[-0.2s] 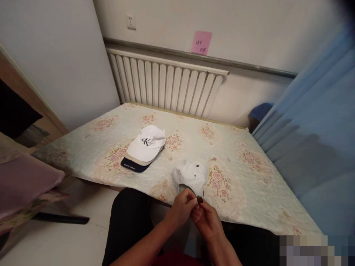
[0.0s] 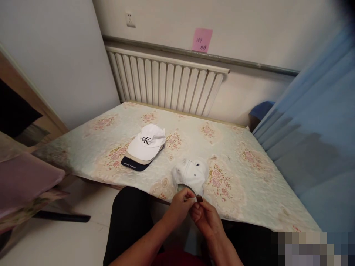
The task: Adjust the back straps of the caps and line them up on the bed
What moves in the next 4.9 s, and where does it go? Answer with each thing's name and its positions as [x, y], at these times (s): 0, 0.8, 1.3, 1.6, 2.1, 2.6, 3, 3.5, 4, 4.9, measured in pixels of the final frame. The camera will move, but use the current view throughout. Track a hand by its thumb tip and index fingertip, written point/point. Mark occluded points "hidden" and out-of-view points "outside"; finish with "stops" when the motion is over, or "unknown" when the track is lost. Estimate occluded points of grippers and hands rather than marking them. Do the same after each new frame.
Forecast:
right hand: [198, 201]/[200, 201] [197, 200]/[199, 203] [195, 200]/[197, 200] [195, 200]/[196, 203] [196, 201]/[200, 209] [200, 201]/[197, 202] [196, 199]/[195, 204] [201, 197]/[200, 202] [197, 200]/[194, 205] [199, 196]/[198, 195]

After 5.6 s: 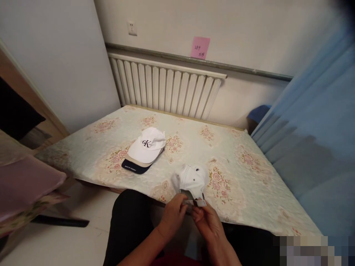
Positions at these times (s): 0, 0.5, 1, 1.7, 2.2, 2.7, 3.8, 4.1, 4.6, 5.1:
left hand: [184, 207]/[189, 201] [183, 203]/[186, 206] [186, 204]/[188, 207] [190, 206]/[191, 206] [189, 206]/[190, 204] [192, 209]/[193, 206] [189, 204]/[186, 205] stops
right hand: [199, 201]/[202, 201] [198, 201]/[203, 202] [197, 203]/[201, 201] [196, 205]/[200, 202] [194, 203]/[197, 201] [192, 204]/[194, 205] [189, 204]/[189, 202] stops

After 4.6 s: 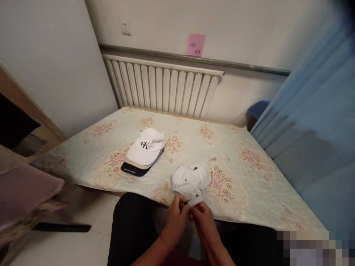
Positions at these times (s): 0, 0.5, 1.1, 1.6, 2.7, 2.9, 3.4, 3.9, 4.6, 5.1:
right hand: [190, 205]/[188, 202] [189, 206]/[189, 201] [190, 206]/[190, 200] [189, 207]/[189, 200] [193, 204]/[193, 203] [194, 203]/[194, 204] [198, 201]/[195, 205] [197, 205]/[196, 199] [193, 206]/[192, 201] [198, 202]/[199, 198]

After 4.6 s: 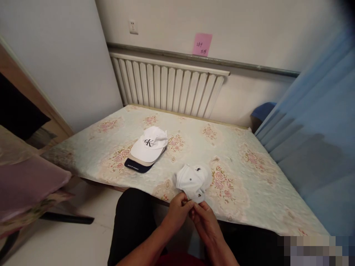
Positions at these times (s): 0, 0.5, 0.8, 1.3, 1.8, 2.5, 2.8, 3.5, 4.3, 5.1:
white cap with dark polo player logo: [192, 181] [194, 182] [195, 182] [194, 181] [195, 180] [195, 171] [195, 176] [194, 174] [199, 177] [196, 180]
left hand: [195, 202]/[192, 204] [188, 200]/[191, 203] [180, 199]/[183, 197] [184, 191]/[186, 191] [182, 191]/[182, 190] [180, 182]/[182, 183] [183, 191]/[184, 199] [196, 183]/[194, 182] [195, 184]/[197, 184] [192, 186]/[191, 186]
right hand: [194, 203]/[193, 198] [199, 200]/[200, 196] [202, 198]/[204, 196] [204, 199]/[208, 198] [208, 196]/[210, 194] [213, 179]/[210, 173] [211, 178]/[208, 171] [210, 170]/[207, 168] [202, 179]/[201, 180] [197, 182]/[195, 182]

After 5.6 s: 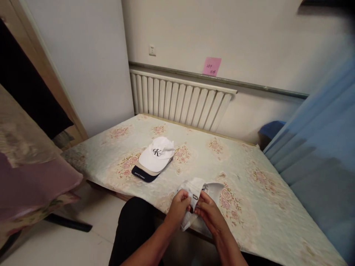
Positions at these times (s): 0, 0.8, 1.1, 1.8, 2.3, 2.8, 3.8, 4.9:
left hand: [192, 199]/[191, 200] [193, 200]/[191, 204] [193, 206]/[190, 208] [193, 207]/[190, 209] [194, 209]/[189, 208] [193, 213]/[189, 206] [188, 209]/[190, 209] [182, 198]/[182, 198]
right hand: [196, 201]/[193, 189] [199, 204]/[194, 194] [198, 204]/[196, 194] [196, 206]/[194, 196] [196, 205]/[194, 196] [195, 204]/[194, 195] [188, 202]/[192, 211] unknown

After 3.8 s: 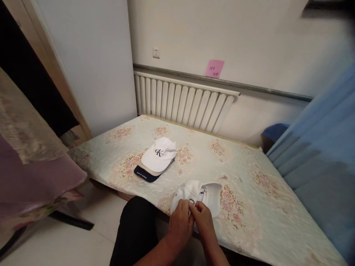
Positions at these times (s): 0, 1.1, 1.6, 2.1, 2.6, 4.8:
white cap with dark polo player logo: [197, 197] [199, 202] [196, 202] [206, 198] [212, 202] [204, 218]
left hand: [190, 210]/[192, 210] [184, 199]/[184, 198] [178, 192]/[178, 193] [178, 184]/[177, 185] [184, 189]/[182, 190] unknown

